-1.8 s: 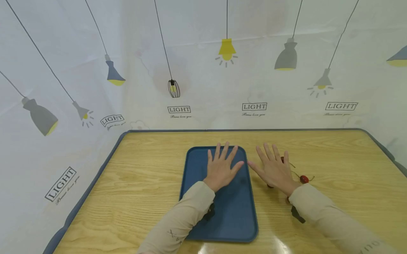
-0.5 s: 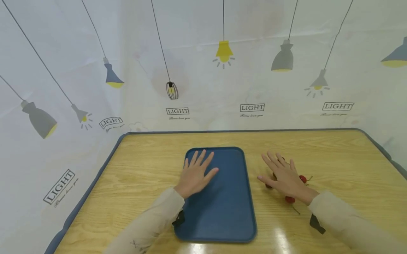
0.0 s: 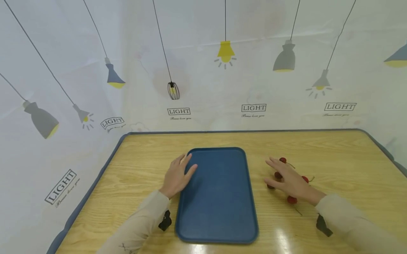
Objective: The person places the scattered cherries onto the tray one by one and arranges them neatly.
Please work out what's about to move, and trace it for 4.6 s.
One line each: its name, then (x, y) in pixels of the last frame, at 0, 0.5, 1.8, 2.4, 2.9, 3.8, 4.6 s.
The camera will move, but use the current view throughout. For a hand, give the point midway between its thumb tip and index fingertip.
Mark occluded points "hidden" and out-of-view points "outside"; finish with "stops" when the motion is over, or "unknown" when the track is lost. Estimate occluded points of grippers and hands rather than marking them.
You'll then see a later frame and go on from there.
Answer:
left hand: (195, 158) (189, 163) (188, 167) stops
right hand: (263, 167) (266, 168) (281, 171) (278, 173) (276, 174) (277, 172) (278, 167)

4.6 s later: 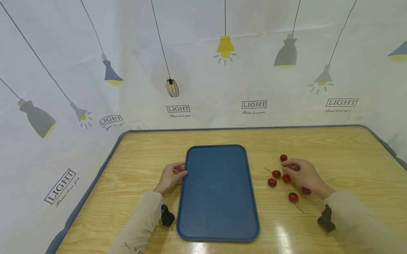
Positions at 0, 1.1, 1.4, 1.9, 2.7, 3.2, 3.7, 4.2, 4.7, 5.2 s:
red cherry with stem: (286, 179) (263, 167) (247, 172) (222, 169) (203, 171) stops
right hand: (279, 165) (258, 156) (242, 159) (219, 156) (202, 159) (200, 162) stops

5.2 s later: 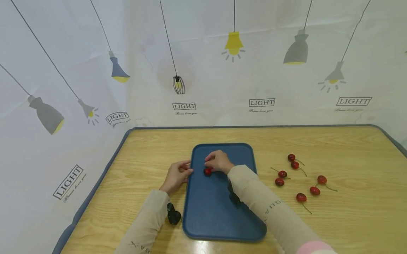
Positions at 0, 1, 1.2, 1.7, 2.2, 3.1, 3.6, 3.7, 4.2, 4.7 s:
right hand: (206, 161) (218, 156) (228, 156) (266, 157) (288, 160) (292, 164) (289, 166) stops

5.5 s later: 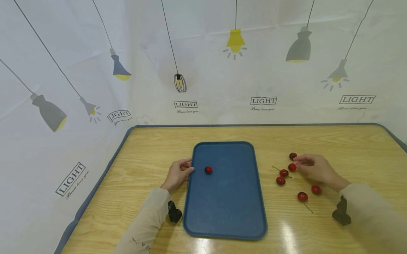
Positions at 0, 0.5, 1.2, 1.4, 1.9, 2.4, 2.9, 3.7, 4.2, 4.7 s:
red cherry with stem: (292, 167) (290, 169) (290, 170) (291, 170) (290, 169) (278, 168) (264, 168) (238, 165) (225, 161) (220, 164)
right hand: (291, 162) (288, 159) (285, 159) (284, 158) (282, 158) (273, 158) (259, 155) (233, 153) (222, 150) (218, 153)

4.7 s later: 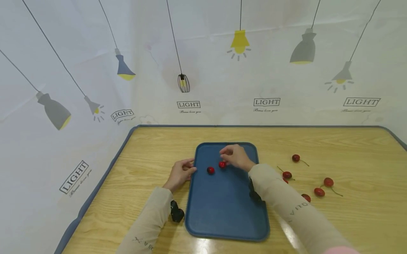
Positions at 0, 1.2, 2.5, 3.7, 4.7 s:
right hand: (221, 154) (220, 160) (220, 161) (249, 153) (276, 163)

